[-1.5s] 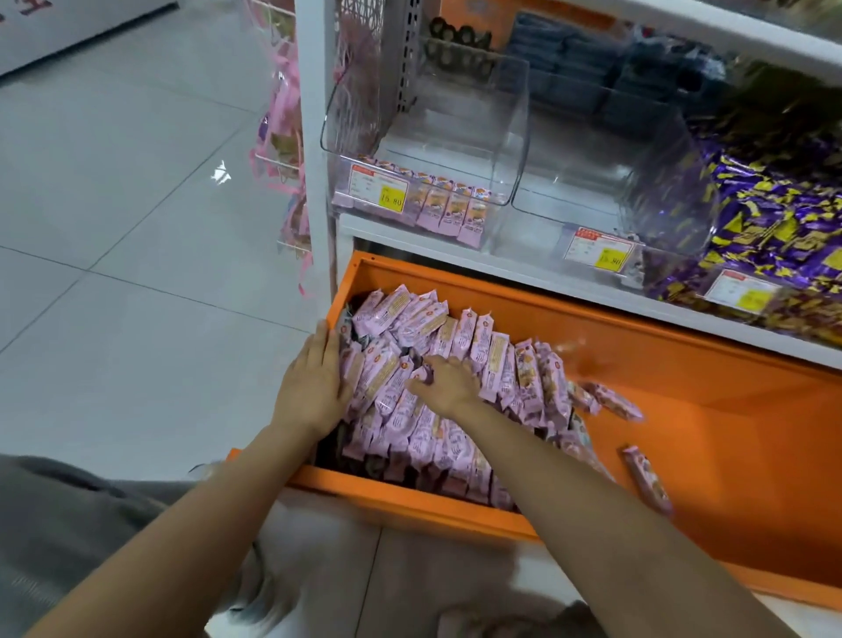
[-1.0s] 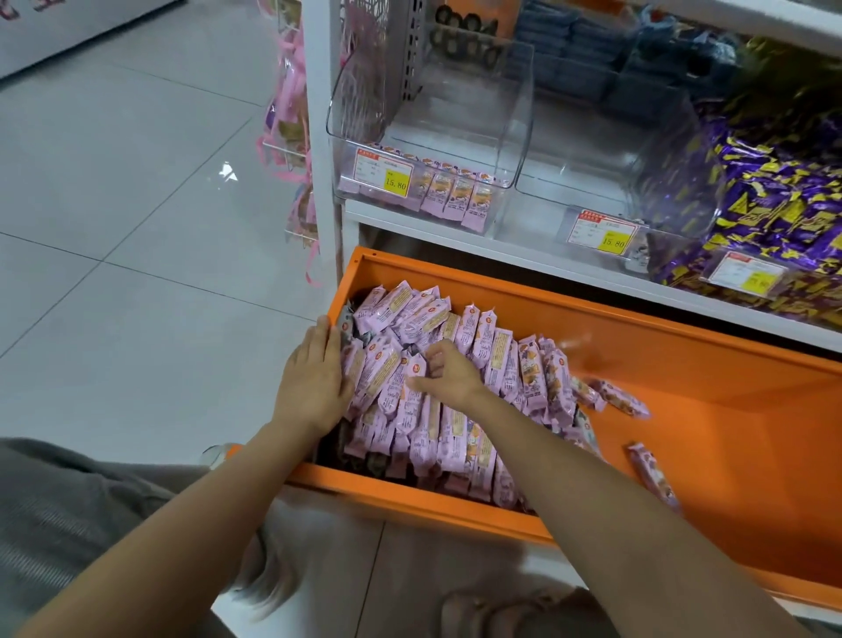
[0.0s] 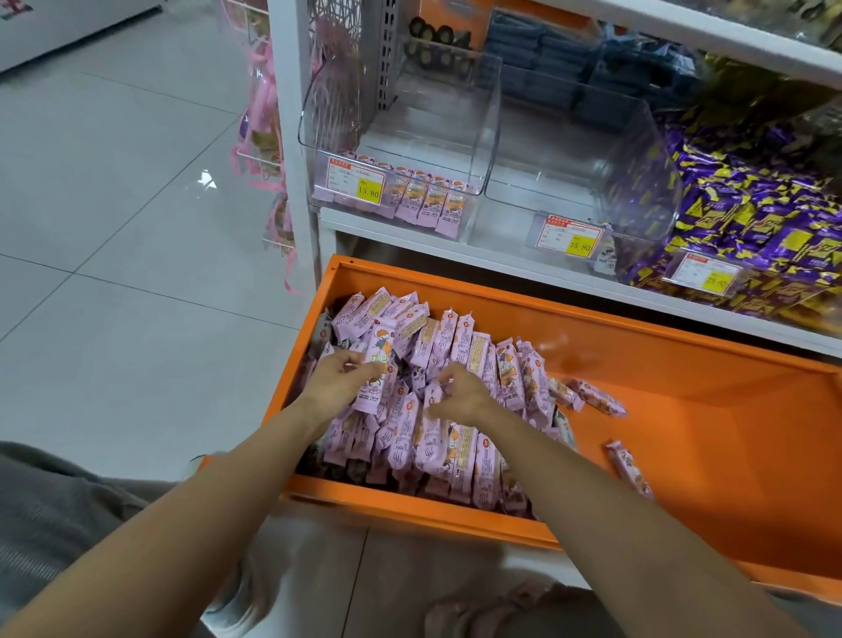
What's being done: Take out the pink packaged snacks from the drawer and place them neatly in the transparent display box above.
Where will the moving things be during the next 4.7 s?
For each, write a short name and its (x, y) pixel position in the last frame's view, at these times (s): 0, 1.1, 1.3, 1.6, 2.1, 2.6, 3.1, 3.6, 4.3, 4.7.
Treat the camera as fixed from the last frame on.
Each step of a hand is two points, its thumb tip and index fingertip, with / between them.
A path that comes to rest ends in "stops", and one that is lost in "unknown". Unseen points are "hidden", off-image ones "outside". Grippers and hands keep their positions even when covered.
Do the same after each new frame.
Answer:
pink wrapped snack bar: (375, 370) (378, 343) (369, 326) (369, 289) (358, 216) (359, 211) (376, 109) (365, 118) (351, 124) (350, 131)
pink wrapped snack bar: (432, 428) (403, 342) (394, 327) (394, 293) (383, 216) (382, 209) (399, 107) (379, 114) (369, 126) (369, 136)
left hand: (382, 361)/(373, 369) (395, 352)/(384, 340) (386, 335)/(375, 321) (383, 302)/(374, 286) (378, 228)/(359, 218) (393, 235)/(385, 235) (346, 159)/(348, 147) (330, 196)/(345, 147) (330, 197)/(347, 151) (322, 213)/(337, 156)
right hand: (422, 409)/(437, 379) (403, 324)/(415, 303) (397, 312)/(413, 300) (390, 278)/(408, 268) (380, 208)/(391, 208) (361, 260)/(395, 205) (387, 141)/(410, 108) (367, 121)/(387, 116) (347, 139)/(364, 132) (360, 103)/(353, 99)

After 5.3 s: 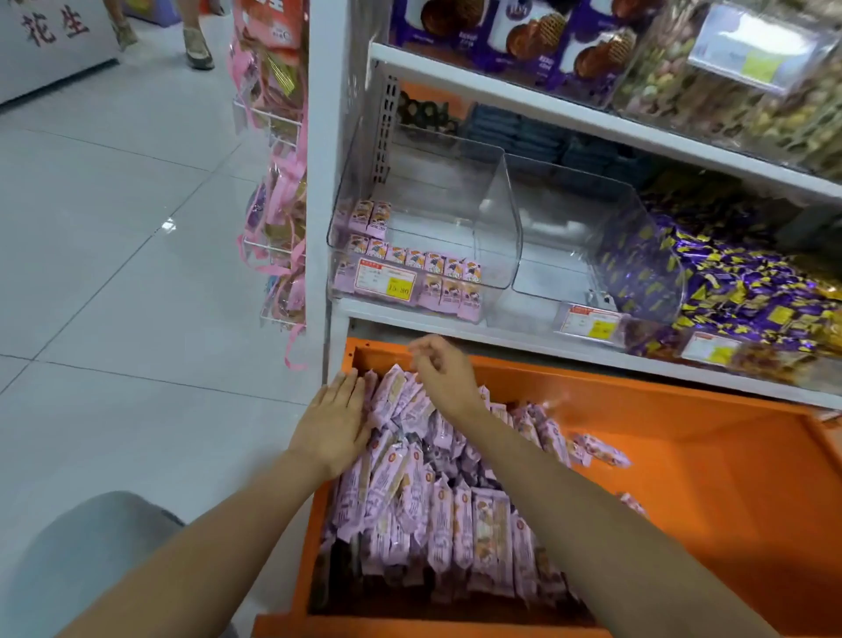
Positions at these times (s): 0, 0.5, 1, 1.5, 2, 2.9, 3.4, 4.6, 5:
pink wrapped snack bar: hidden (411, 462) (423, 433) (419, 460) (429, 444) (425, 237) (403, 216) (399, 225) (399, 225)
pink wrapped snack bar: hidden (448, 533) (448, 533) (449, 527) (461, 444) (452, 231) (418, 209) (418, 227) (418, 227)
left hand: (378, 410)/(363, 369) (371, 431)/(361, 395) (426, 431)/(419, 446) (422, 451)/(401, 467) (434, 440)/(419, 453) (391, 271)/(387, 255) (364, 300)/(384, 251) (386, 364)/(390, 338) (358, 425)/(346, 387)
right hand: (416, 349)/(407, 353) (398, 484)/(423, 449) (426, 436)/(434, 402) (426, 528)/(455, 520) (459, 442)/(463, 429) (435, 266)/(463, 233) (406, 214)/(431, 208) (416, 246)/(400, 243) (412, 427)/(413, 430)

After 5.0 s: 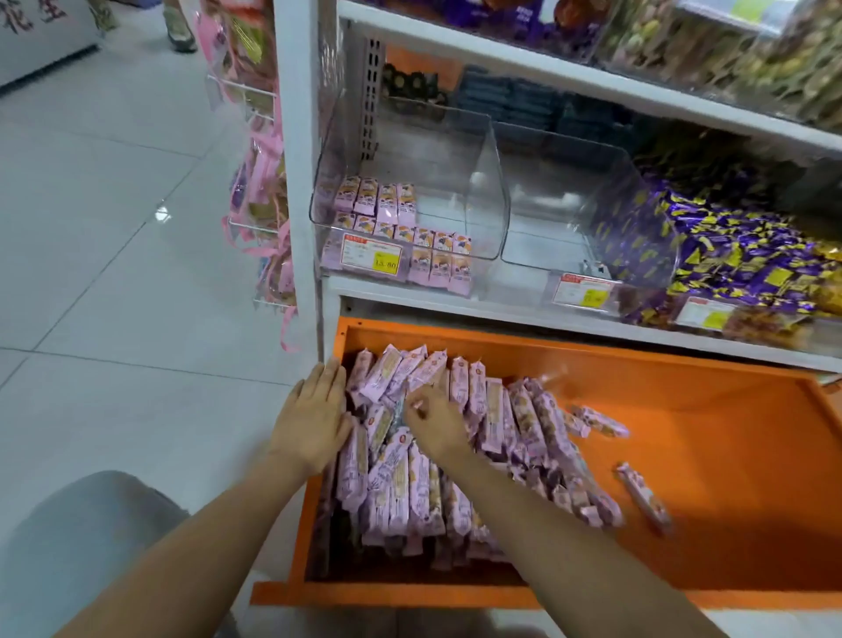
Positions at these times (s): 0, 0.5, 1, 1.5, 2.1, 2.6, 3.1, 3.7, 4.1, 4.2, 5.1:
pink wrapped snack bar: (391, 458) (401, 431) (407, 412) (404, 420) (432, 408) (427, 354) (421, 244) (427, 190) (423, 198) (418, 197) (422, 203)
pink wrapped snack bar: hidden hidden (420, 489) (421, 495) (456, 407) (458, 363) (450, 250) (443, 189) (439, 198) (434, 197) (440, 206)
left hand: (352, 402)/(339, 366) (365, 409)/(370, 397) (411, 412)/(399, 407) (407, 422)/(390, 414) (438, 416)/(423, 412) (447, 379)/(441, 372) (443, 264)/(426, 285) (367, 276)/(385, 237) (372, 273)/(388, 232) (372, 273)/(388, 232) (390, 408)/(394, 387)
right hand: (406, 403)/(407, 406) (407, 425)/(424, 405) (430, 418)/(426, 414) (413, 472)/(416, 457) (457, 408)/(462, 393) (442, 397)/(464, 360) (432, 291)/(456, 257) (428, 196)/(452, 188) (419, 208)/(452, 199) (411, 207)/(434, 213) (439, 270)/(429, 265)

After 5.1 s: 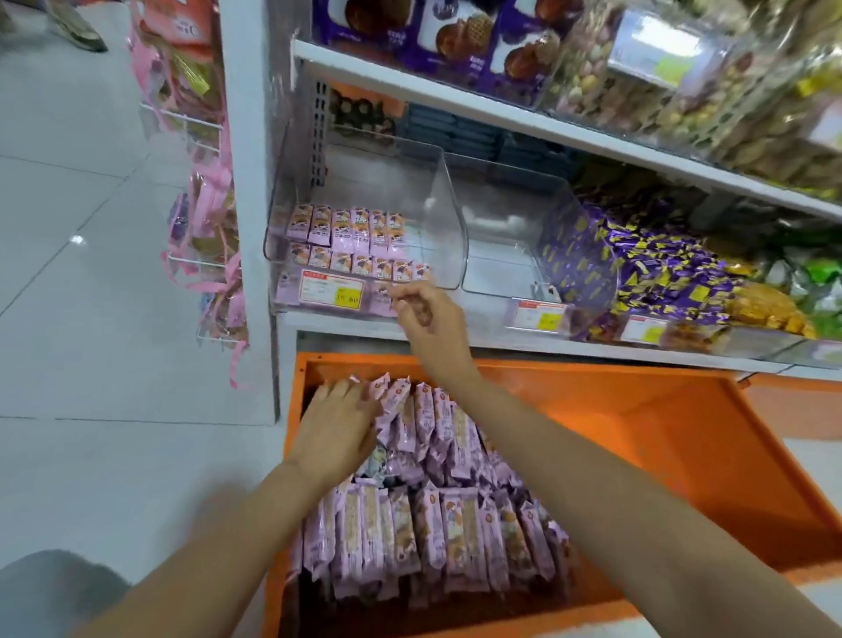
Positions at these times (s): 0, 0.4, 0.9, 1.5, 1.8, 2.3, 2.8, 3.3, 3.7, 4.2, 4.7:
pink wrapped snack bar: (430, 526) (430, 526) (423, 523) (423, 470) (426, 448) (428, 430) (414, 394) (406, 290) (357, 209) (333, 210) (320, 218)
pink wrapped snack bar: hidden (348, 402) (348, 402) (348, 405) (370, 399) (406, 434) (394, 404) (382, 299) (333, 214) (314, 212) (299, 214)
left hand: (358, 446)/(362, 423) (366, 482)/(361, 438) (351, 474)/(349, 449) (356, 440)/(355, 419) (370, 408)/(352, 398) (413, 440)/(408, 449) (414, 422)/(400, 420) (369, 315)/(368, 322) (292, 327)/(309, 261) (287, 319)/(312, 261) (293, 320)/(310, 262)
right hand: (404, 304)/(393, 299) (425, 474)/(432, 466) (420, 491)/(431, 464) (428, 457)/(439, 434) (435, 436)/(447, 414) (435, 416)/(443, 398) (414, 428)/(426, 385) (397, 327)/(415, 280) (339, 218)/(365, 204) (287, 223)/(329, 230) (312, 209)/(320, 201)

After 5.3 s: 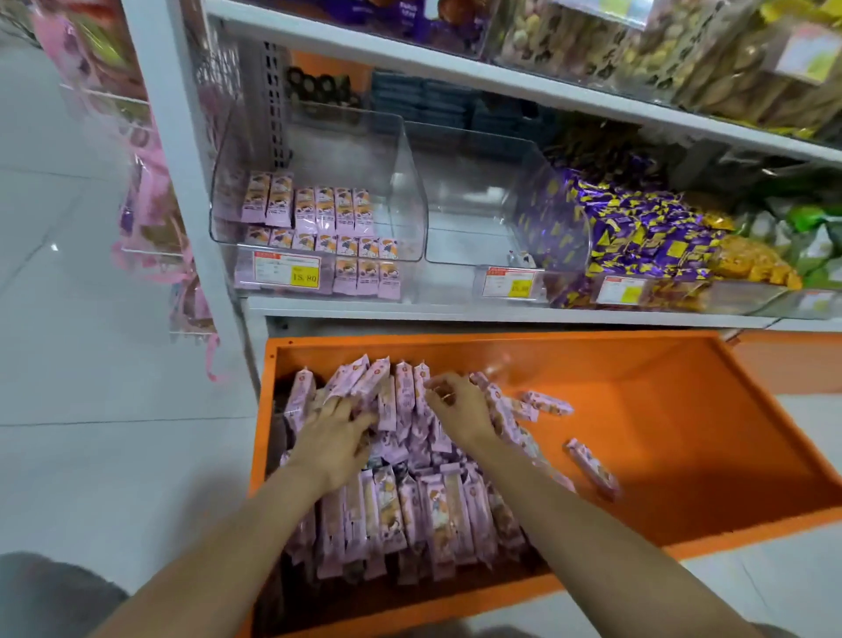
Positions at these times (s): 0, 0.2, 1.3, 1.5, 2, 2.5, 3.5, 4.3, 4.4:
pink wrapped snack bar: (422, 391) (422, 391) (447, 397) (446, 389) (434, 372) (405, 360) (371, 201) stops
pink wrapped snack bar: (385, 403) (385, 403) (407, 384) (405, 379) (401, 370) (380, 372) (245, 228) stops
left hand: (371, 440)/(377, 409) (372, 442)/(377, 399) (401, 396)/(402, 377) (381, 383)/(394, 372) (405, 368)/(400, 371) (387, 378)/(395, 374) (240, 236)/(232, 201) stops
right hand: (429, 392)/(427, 386) (425, 420)/(430, 395) (469, 408)/(464, 415) (459, 406)/(458, 405) (434, 407)/(438, 379) (385, 378)/(387, 368) (377, 203)/(393, 196) (379, 223)/(377, 228) (376, 218)/(374, 217)

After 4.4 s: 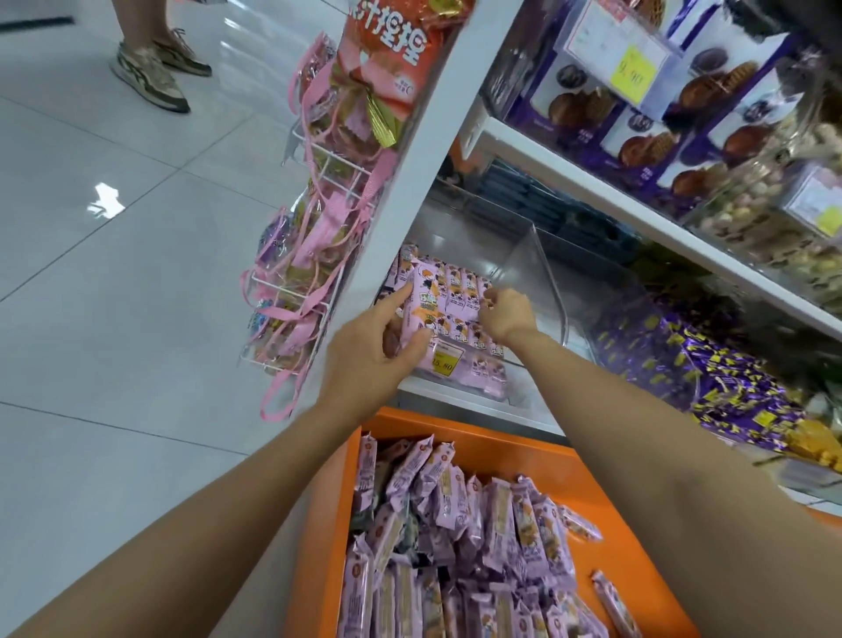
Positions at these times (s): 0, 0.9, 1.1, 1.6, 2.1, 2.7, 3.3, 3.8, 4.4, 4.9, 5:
pink wrapped snack bar: (422, 306) (469, 284) (448, 281) (423, 274) stops
pink wrapped snack bar: hidden hidden hidden hidden hidden (505, 499) (497, 499) (465, 520) (448, 526) (474, 522) (475, 521)
pink wrapped snack bar: hidden hidden hidden hidden hidden hidden hidden (533, 512) (506, 522) (494, 520) (495, 516)
left hand: (426, 324)/(408, 274) (442, 347)/(432, 315) (409, 369)/(429, 317) (406, 365)/(427, 319) (444, 441)/(448, 430) (433, 516)/(441, 474) (496, 511)/(481, 504) (489, 516)/(456, 504) (456, 510)/(446, 511) (490, 519)/(469, 509) (490, 518)/(471, 510)
right hand: (493, 310)/(486, 306) (466, 280)/(477, 273) (443, 275)/(461, 271) (426, 272)/(429, 270) (499, 307)/(490, 296) (479, 522)/(489, 487) (486, 528)/(514, 479) (502, 542)/(510, 512) (498, 550)/(515, 520) (496, 542)/(498, 507) (496, 543)/(500, 512)

